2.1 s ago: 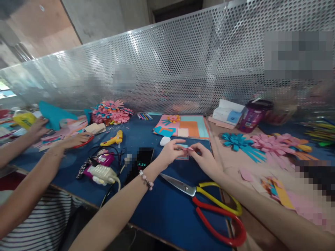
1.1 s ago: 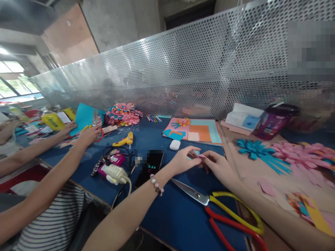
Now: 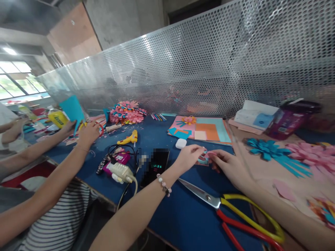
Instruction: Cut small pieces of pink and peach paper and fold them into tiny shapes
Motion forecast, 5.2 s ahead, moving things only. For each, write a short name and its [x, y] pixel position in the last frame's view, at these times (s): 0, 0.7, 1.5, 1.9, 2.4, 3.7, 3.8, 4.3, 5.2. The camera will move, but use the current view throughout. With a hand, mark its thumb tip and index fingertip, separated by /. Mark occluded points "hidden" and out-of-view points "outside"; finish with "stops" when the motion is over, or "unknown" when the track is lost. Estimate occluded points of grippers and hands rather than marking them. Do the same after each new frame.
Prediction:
left hand: [205, 148]/[207, 151] [207, 150]/[210, 151] [210, 154]/[212, 152] [209, 154]/[208, 150] [212, 157]/[209, 150] [208, 154]/[210, 153] [208, 154]/[209, 153] [205, 151]/[207, 151] [210, 154]/[209, 153]
right hand: [210, 153]/[208, 156] [210, 154]/[208, 154] [210, 154]/[210, 155] [212, 155]/[215, 153] [214, 153]/[213, 156] [213, 157]/[213, 155] [213, 157]/[212, 155] [212, 159]/[207, 154] [213, 154]/[210, 154]

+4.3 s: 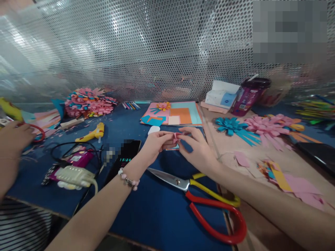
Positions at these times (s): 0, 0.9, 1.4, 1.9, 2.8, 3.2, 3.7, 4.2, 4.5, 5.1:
left hand: [175, 135]/[177, 134] [179, 137]/[179, 136] [179, 137]/[178, 137] [180, 140]/[179, 140] [178, 137]/[178, 138] [174, 133]/[175, 135] [177, 135]/[179, 136] [178, 136]/[178, 137] [179, 137]/[178, 137] [176, 134]/[177, 136]
right hand: [181, 142]/[176, 138] [182, 137]/[179, 137] [183, 136]/[180, 138] [183, 137]/[181, 139] [182, 138]/[178, 136] [183, 138]/[174, 134] [182, 136]/[180, 134] [184, 134]/[181, 136] [184, 135]/[182, 139] [183, 137]/[177, 135]

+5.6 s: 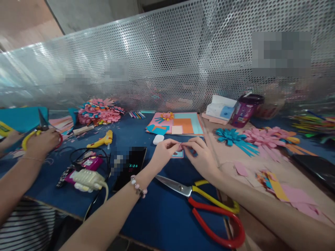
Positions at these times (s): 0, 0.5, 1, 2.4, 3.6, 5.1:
left hand: [181, 144]/[182, 146] [179, 142]/[180, 145] [179, 140]/[179, 148] [179, 144]/[180, 146] [183, 149]/[182, 151] [180, 150]/[179, 154]
right hand: [186, 147]/[182, 146] [184, 149]/[179, 144] [184, 150]/[178, 145] [186, 144]/[187, 152] [186, 144]/[186, 150] [184, 150]/[180, 147]

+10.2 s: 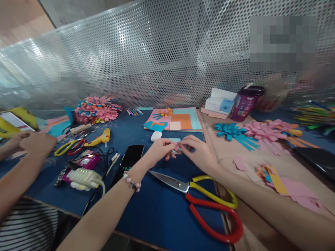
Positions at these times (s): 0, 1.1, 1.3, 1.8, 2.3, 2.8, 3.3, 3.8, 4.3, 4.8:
left hand: [178, 145]/[178, 150] [179, 146]/[179, 147] [180, 146]/[179, 149] [181, 148]/[181, 151] [181, 147]/[180, 149] [181, 149]/[180, 152] [181, 149]/[180, 151] [181, 149]/[180, 150] [182, 150]/[181, 152] [183, 152]/[183, 153]
right hand: [182, 145]/[177, 147] [183, 149]/[176, 146] [184, 147]/[178, 146] [184, 148]/[179, 148] [183, 147]/[180, 148] [182, 147]/[180, 150] [183, 146]/[181, 150] [184, 145]/[182, 149] [182, 147]/[183, 150] [182, 150]/[185, 155]

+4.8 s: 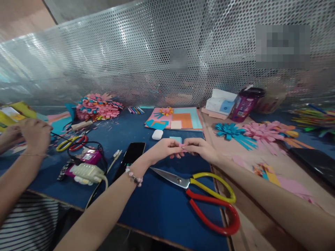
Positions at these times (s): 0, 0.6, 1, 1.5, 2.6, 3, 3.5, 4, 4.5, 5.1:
left hand: [185, 149]/[184, 151] [184, 148]/[183, 149] [183, 145]/[183, 147] [184, 145]/[183, 149] [184, 146]/[184, 150] [183, 146]/[183, 150] [183, 147]/[182, 149] [183, 147]/[180, 151] [181, 147]/[180, 150] [182, 143]/[180, 146]
right hand: [183, 148]/[186, 152] [184, 143]/[187, 147] [185, 142]/[185, 146] [184, 143]/[184, 146] [186, 143]/[185, 147] [183, 144]/[184, 149] [184, 143]/[186, 150] [184, 145]/[184, 148] [183, 147]/[184, 149] [185, 139]/[185, 144]

